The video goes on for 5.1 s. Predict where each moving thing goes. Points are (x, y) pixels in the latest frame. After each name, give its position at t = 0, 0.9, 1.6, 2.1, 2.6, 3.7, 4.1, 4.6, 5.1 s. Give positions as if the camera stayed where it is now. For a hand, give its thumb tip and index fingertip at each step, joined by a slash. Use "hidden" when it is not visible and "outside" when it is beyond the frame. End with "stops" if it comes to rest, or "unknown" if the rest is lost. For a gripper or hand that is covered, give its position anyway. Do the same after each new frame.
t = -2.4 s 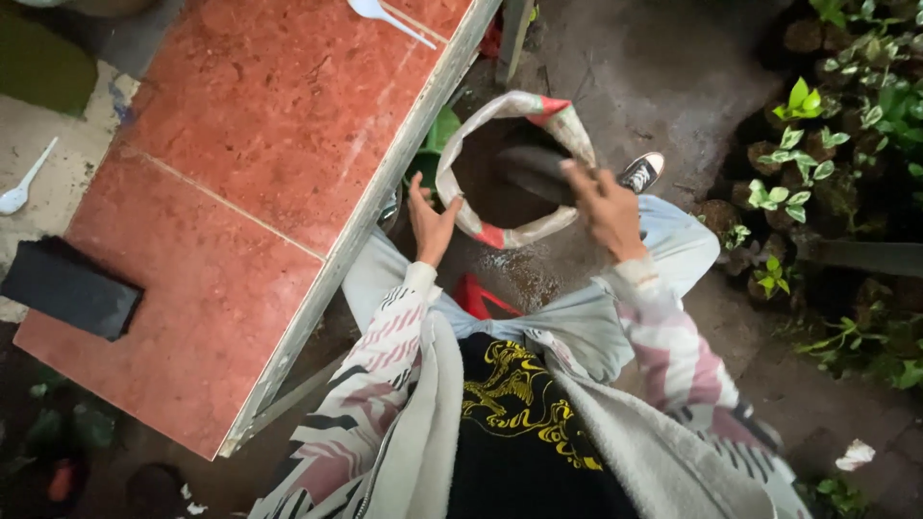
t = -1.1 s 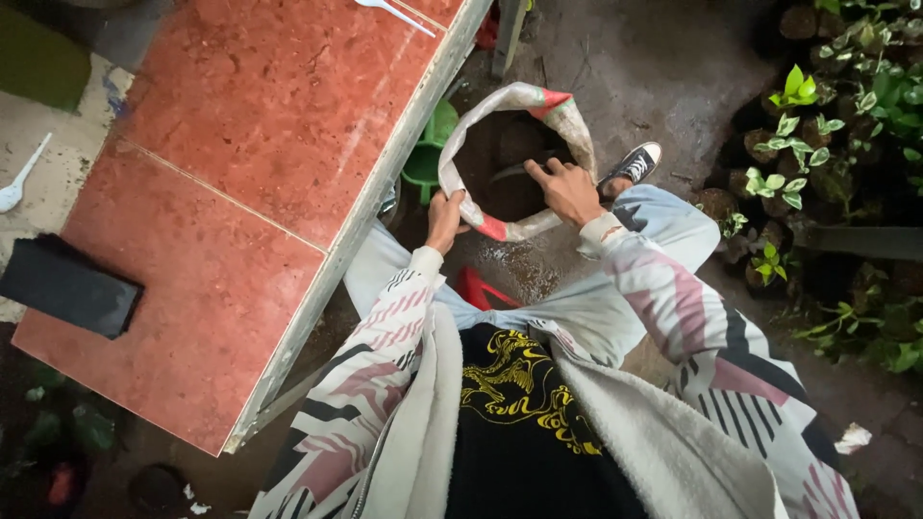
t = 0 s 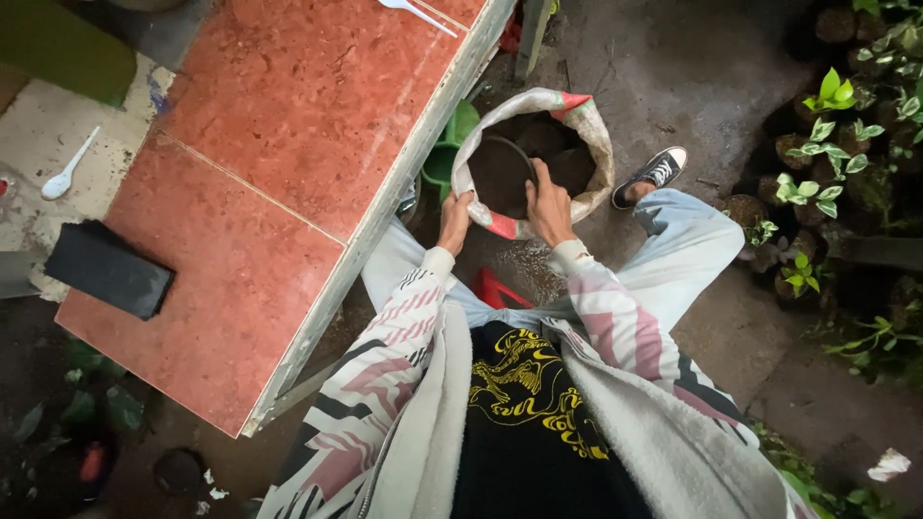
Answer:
round dark shallow dish: (500, 176) (529, 160) (543, 160) (549, 150) (545, 160) (536, 169) (571, 157) (641, 170) (627, 194)
left hand: (471, 190)/(467, 187) (467, 183)/(455, 174) (468, 183)/(456, 175) (466, 184)/(454, 175) (465, 183)/(452, 173) (467, 185)/(456, 175) (465, 186)/(456, 177) (453, 185)/(439, 168) (544, 163)/(546, 139)
right hand: (529, 183)/(532, 159) (567, 176)/(577, 146) (577, 183)/(590, 155) (583, 174)/(593, 145) (582, 178)/(588, 147) (582, 177)/(584, 152) (604, 183)/(613, 153) (665, 207)/(683, 181) (655, 227)/(673, 207)

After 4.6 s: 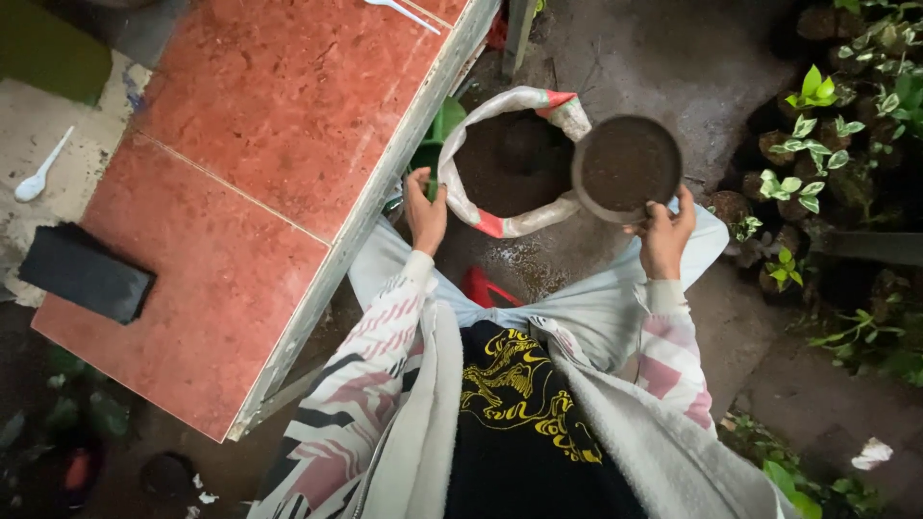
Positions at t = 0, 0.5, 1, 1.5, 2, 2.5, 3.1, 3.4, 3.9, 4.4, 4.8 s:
round dark shallow dish: (627, 169) (614, 193) (617, 204) (613, 201) (610, 205) (608, 200) (599, 164) (580, 164) (568, 166) (560, 165) (563, 159)
left hand: (441, 187)/(426, 170) (532, 164)/(533, 139) (542, 178)/(540, 174) (519, 135)/(527, 122) (507, 143)/(531, 109) (510, 141)/(522, 107) (505, 149)/(514, 127) (501, 157)/(508, 126) stops
right hand: (651, 205)/(669, 179) (642, 225)/(659, 205) (646, 236)/(662, 210) (642, 232)/(656, 205) (640, 236)/(654, 209) (637, 229)/(650, 204) (631, 192)/(647, 164) (617, 184)/(626, 156) (612, 174)/(614, 147) (604, 165)/(610, 141) (606, 155)/(609, 126)

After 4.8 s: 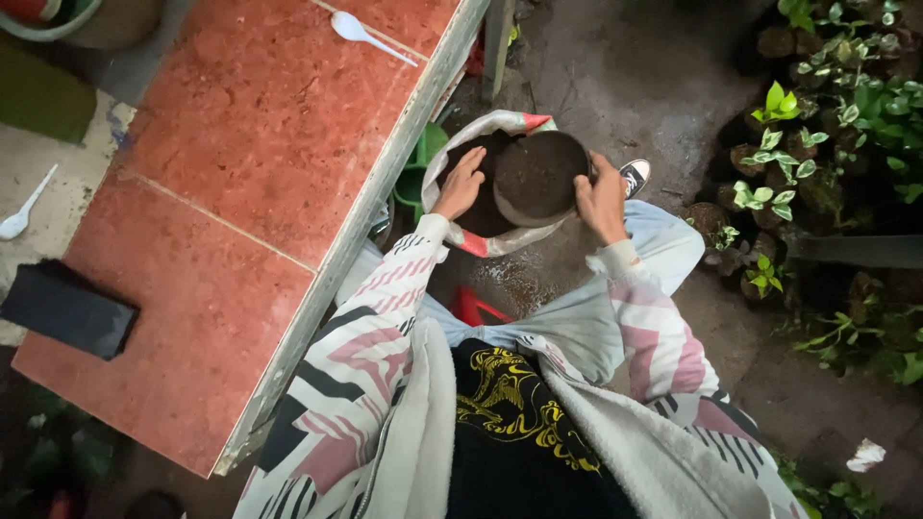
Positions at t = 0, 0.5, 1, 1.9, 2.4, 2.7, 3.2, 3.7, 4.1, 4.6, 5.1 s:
round dark shallow dish: (541, 179) (545, 171) (546, 171) (535, 181) (543, 177) (546, 172) (551, 152) (551, 143) (547, 137) stops
right hand: (582, 174)/(583, 147) (585, 164)/(587, 137) (588, 162)/(588, 137) (580, 170)/(576, 157) (583, 162)/(579, 143) (585, 159)/(584, 133) (593, 152)/(594, 121) (591, 157)/(597, 137) (588, 150)/(595, 137) (590, 145)/(604, 129) (584, 146)/(605, 121)

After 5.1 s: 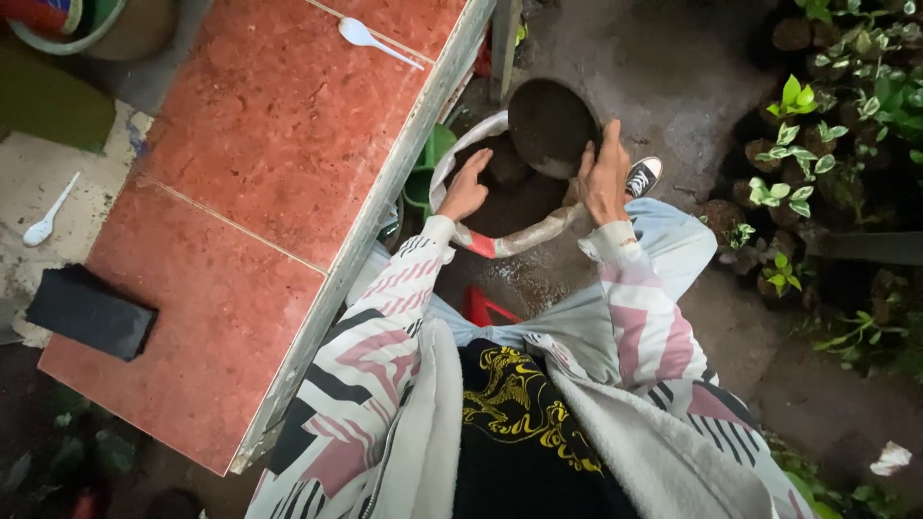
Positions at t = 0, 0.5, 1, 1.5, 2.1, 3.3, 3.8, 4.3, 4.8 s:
round dark shallow dish: (552, 128) (553, 128) (561, 134) (553, 171) (563, 162) (551, 145) (484, 186) (475, 215) (490, 207)
left hand: (480, 191)/(490, 150) (480, 190)/(490, 150) (481, 191)/(490, 150) (479, 192)/(491, 149) (480, 191)/(490, 149) (473, 182)/(481, 146) (451, 212)/(444, 207) (441, 206)/(424, 196) (426, 178)/(429, 185)
right hand: (591, 144)/(612, 118) (597, 146)/(607, 123) (592, 150)/(619, 122) (589, 157)/(590, 152) (602, 151)/(602, 141) (592, 151)/(595, 114) (514, 201)/(490, 184) (469, 248)/(465, 213) (558, 217)/(573, 209)

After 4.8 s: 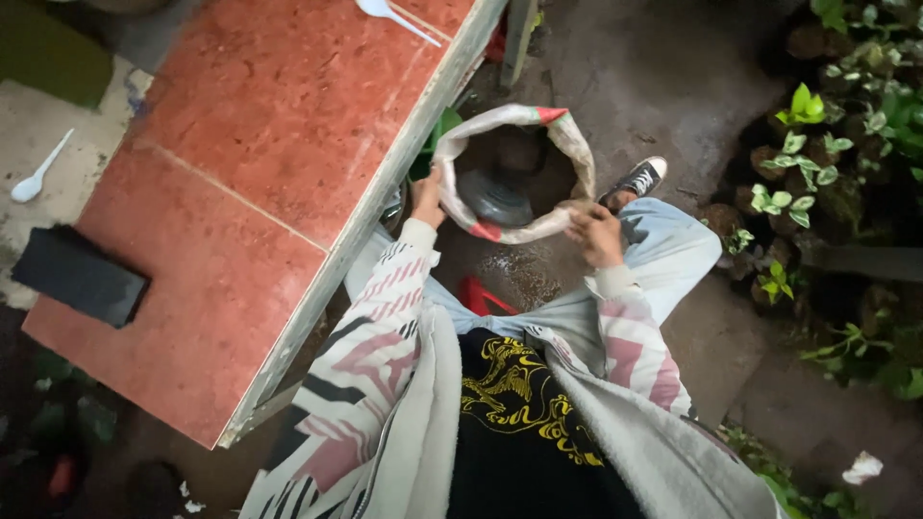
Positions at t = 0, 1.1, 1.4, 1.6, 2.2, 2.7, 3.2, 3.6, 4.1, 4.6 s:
white and red sack of soil: (515, 173) (522, 155) stops
left hand: (438, 160)/(440, 168) (493, 131)/(502, 108) (521, 149)/(500, 151) (521, 133)/(512, 145) (518, 144)/(512, 159) (514, 136)/(506, 120) (505, 144)/(505, 125) (514, 145)/(515, 121) (512, 143)/(517, 111) (511, 137)/(513, 106)
right hand: (570, 209)/(585, 202) (564, 144)/(570, 116) (540, 153)/(568, 153) (557, 139)/(562, 145) (548, 161)/(550, 162) (559, 145)/(564, 132) (538, 153)/(533, 126) (551, 149)/(556, 120) (552, 149)/(554, 117) (560, 146)/(565, 120)

